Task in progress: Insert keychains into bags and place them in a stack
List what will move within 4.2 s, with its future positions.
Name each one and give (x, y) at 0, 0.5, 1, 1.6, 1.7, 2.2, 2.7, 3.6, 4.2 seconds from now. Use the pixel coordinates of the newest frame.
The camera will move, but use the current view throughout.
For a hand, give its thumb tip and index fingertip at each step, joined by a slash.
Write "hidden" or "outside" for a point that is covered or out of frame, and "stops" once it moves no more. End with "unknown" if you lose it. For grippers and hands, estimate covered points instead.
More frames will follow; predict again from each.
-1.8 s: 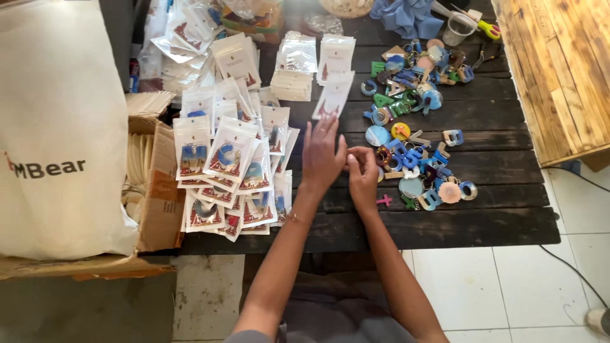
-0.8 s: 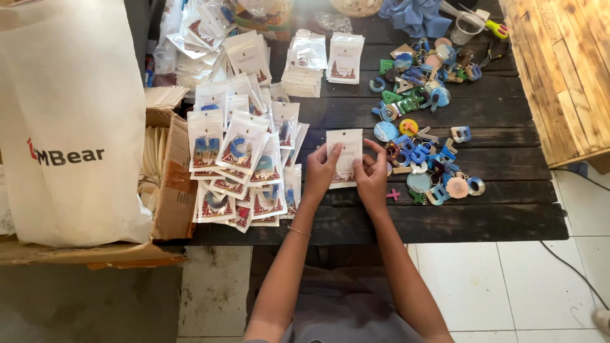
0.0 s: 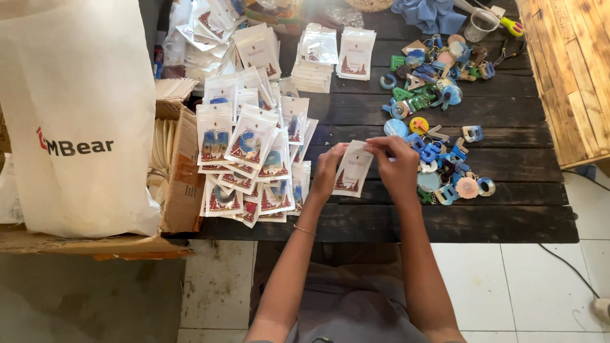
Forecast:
white printed zip bag: (354, 169) (352, 174) (345, 171) (339, 176) (340, 176) (348, 181) (346, 176) (347, 175) (343, 172)
left hand: (341, 144)/(357, 148) (355, 152)/(358, 148) (346, 148)/(356, 152) (353, 152)/(358, 153) (353, 151)/(358, 152) (358, 157)/(374, 163) (356, 144)/(364, 170) (344, 152)/(370, 169) (337, 147)/(369, 162)
right hand: (366, 146)/(368, 142) (356, 156)/(360, 152) (357, 161)/(360, 159) (349, 172)/(354, 163) (352, 173)/(355, 164) (370, 173)/(364, 165) (363, 169)/(358, 162) (390, 130)/(393, 124) (414, 106)/(428, 108)

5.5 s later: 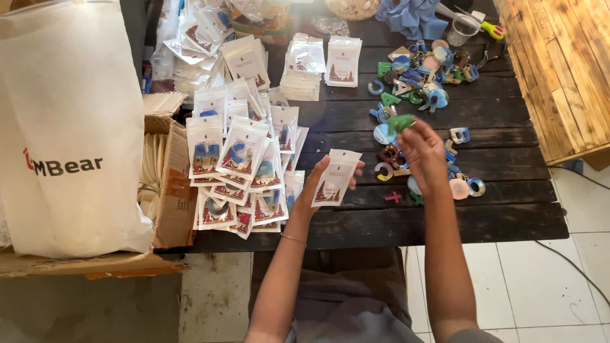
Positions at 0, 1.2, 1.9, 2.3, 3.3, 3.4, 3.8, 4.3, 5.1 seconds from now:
white printed zip bag: (335, 178) (333, 178) (334, 184) (332, 185) (333, 187) (333, 187) (330, 185) (332, 184) (344, 152)
green letter E keychain: (400, 124) (370, 141) (347, 162) (346, 165) (340, 179) (340, 180) (329, 190) (333, 189) (345, 157)
left hand: (325, 155)/(360, 163) (324, 154)/(355, 157) (331, 161)/(359, 169) (331, 160)/(360, 169) (335, 161)/(362, 173) (333, 159)/(362, 174) (329, 161)/(352, 173) (331, 160)/(357, 171) (339, 135)/(339, 138)
right hand: (406, 131)/(409, 119) (381, 146)/(385, 138) (356, 156)/(353, 149) (357, 157)/(352, 151) (352, 170)/(347, 162) (351, 166)/(347, 160) (344, 178)/(344, 176) (347, 177)/(345, 167) (344, 136)/(357, 114)

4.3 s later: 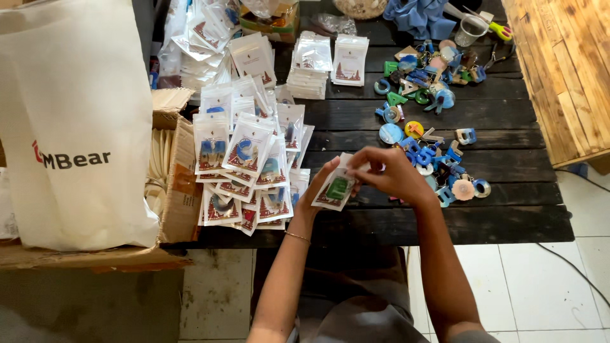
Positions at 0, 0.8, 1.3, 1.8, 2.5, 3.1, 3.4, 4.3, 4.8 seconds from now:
white printed zip bag: (336, 183) (349, 152) (351, 148) (350, 147) (353, 151) (349, 152) (350, 152) (350, 153) (354, 150)
green letter E keychain: (337, 188) (348, 159) (351, 155) (350, 154) (352, 157) (351, 159) (351, 160) (350, 159) (355, 155)
left hand: (336, 158)/(361, 170) (344, 134)/(344, 137) (343, 129)/(345, 135) (337, 125)/(342, 134) (341, 128)/(343, 137) (348, 130)/(349, 134) (347, 131)/(342, 130) (334, 127)/(337, 136) (327, 127)/(332, 135)
right hand: (352, 175)/(350, 166) (349, 135)/(362, 113) (350, 130)/(350, 131) (365, 127)/(356, 132) (353, 131)/(352, 136) (352, 133)/(355, 136) (351, 129)/(354, 137) (368, 127)/(363, 127) (377, 124)/(369, 140)

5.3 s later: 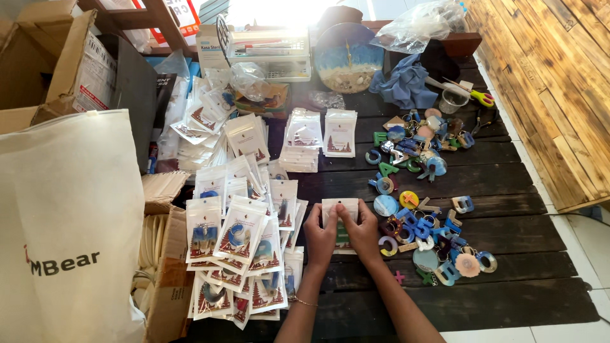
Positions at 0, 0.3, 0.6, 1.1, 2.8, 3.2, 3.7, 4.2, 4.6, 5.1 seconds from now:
white printed zip bag: (340, 225) (340, 223) (339, 224) (326, 220) (277, 241) stops
green letter E keychain: (341, 234) (341, 233) (341, 231) (330, 231) (273, 245) stops
left hand: (334, 209)/(334, 215) (332, 205)/(333, 215) (330, 203)/(331, 215) (312, 203)/(315, 209) (343, 211)/(345, 216) (340, 215)/(340, 222) stops
right hand: (335, 204)/(341, 214) (342, 202)/(345, 215) (356, 199)/(350, 216) (333, 224)/(333, 213) (278, 255)/(290, 219) (327, 183)/(324, 175) (338, 161)/(333, 144) (331, 165)/(330, 148) stops

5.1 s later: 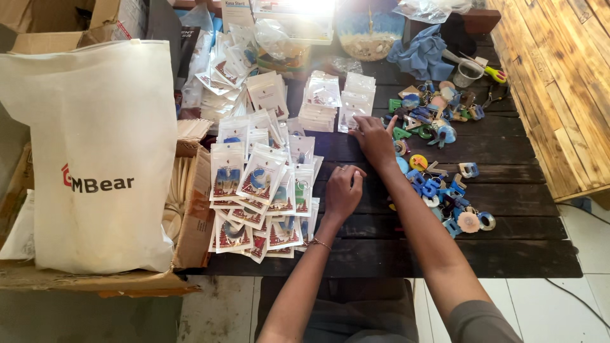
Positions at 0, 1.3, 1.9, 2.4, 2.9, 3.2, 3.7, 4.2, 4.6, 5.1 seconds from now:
white printed zip bag: (355, 111) (371, 150) (365, 188) (358, 191) (355, 194) (371, 185) (352, 202) (355, 202) (355, 208) (359, 208)
left hand: (357, 173)/(364, 178) (342, 163)/(354, 162) (353, 169)/(359, 178) (348, 172)/(360, 175) (358, 171)/(363, 173) (353, 168)/(357, 177) (351, 169)/(360, 179) (358, 181)/(378, 196) (359, 184)/(378, 195) (357, 180)/(383, 193)
right hand: (350, 132)/(354, 118) (377, 157)/(384, 145) (373, 171)/(383, 156) (374, 180)/(379, 175) (360, 178)/(361, 175) (366, 181)/(364, 174) (351, 193)/(352, 188) (377, 195)/(370, 192) (373, 202)/(364, 198) (383, 172)/(379, 166)

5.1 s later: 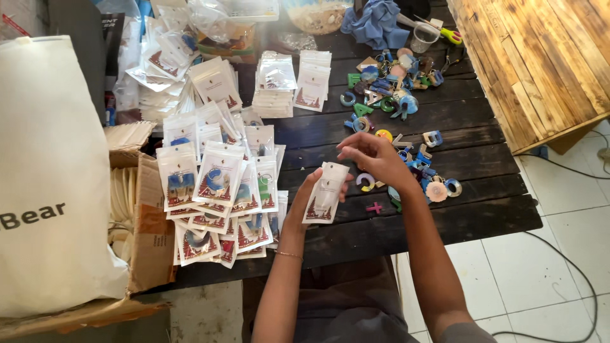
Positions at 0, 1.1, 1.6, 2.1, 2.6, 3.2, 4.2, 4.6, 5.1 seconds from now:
white printed zip bag: (325, 193) (327, 187) (320, 188) stops
blue resin keychain: hidden (426, 69) (362, 124) (345, 140) (353, 152) (353, 159) stops
left hand: (319, 164)/(348, 173) (319, 161)/(350, 175) (309, 162)/(344, 171) (307, 165)/(344, 173) (301, 161)/(337, 165) (298, 164)/(333, 164) (300, 161)/(334, 164) stops
right hand: (343, 153)/(339, 146) (412, 71)/(426, 59) (367, 125)/(366, 115) (353, 140)/(349, 131) (355, 158)/(351, 138) (360, 161)/(346, 143) stops

